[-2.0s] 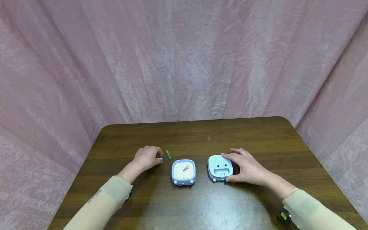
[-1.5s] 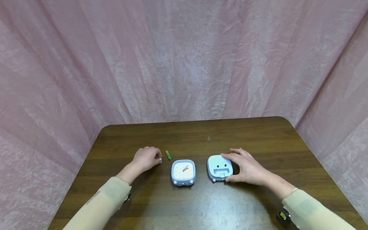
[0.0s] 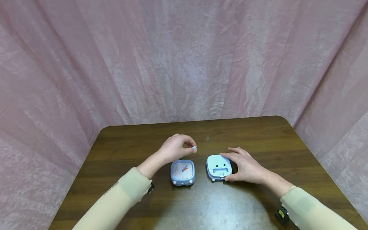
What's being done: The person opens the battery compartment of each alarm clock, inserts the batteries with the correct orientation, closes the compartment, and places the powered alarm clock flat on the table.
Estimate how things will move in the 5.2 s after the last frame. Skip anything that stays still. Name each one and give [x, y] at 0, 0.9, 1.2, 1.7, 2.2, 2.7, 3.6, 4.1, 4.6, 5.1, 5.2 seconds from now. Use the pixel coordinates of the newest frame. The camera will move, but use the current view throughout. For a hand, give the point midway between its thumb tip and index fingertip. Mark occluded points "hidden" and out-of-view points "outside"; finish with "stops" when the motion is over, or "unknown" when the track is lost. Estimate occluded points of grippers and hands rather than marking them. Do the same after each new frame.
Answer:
white battery: [194, 149] [218, 157] [221, 160] [225, 164] [225, 167] [225, 168] [225, 170] stops
left hand: [194, 150] [216, 158] [220, 161] [223, 165] [223, 168] stops

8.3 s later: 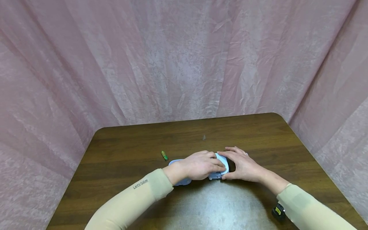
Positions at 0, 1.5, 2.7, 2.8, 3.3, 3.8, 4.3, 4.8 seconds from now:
left hand: [216, 169] [216, 171] [204, 158] [203, 158] [206, 158] [208, 162] stops

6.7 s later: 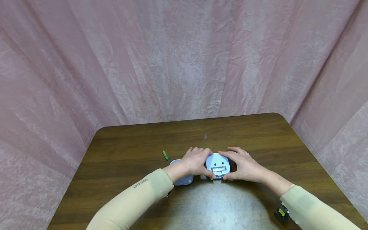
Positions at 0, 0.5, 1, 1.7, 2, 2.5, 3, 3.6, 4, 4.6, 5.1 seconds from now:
light blue battery cover: hidden [240, 155] [240, 155] [240, 155] [240, 155] [239, 155] [239, 155] [239, 154] [239, 154] [237, 153] [230, 160]
right hand: [219, 164] [225, 160] [232, 157] [240, 156] [242, 156] [241, 157] [241, 156] [241, 156] [241, 156] [239, 153] [234, 159]

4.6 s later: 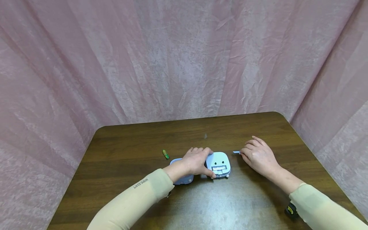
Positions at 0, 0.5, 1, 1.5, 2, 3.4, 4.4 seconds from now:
light blue battery cover: [237, 152] [231, 159] [229, 163] [225, 169] [220, 168] [218, 168] [216, 168]
right hand: [239, 152] [234, 159] [232, 163] [228, 168] [223, 168] [223, 169] [220, 169]

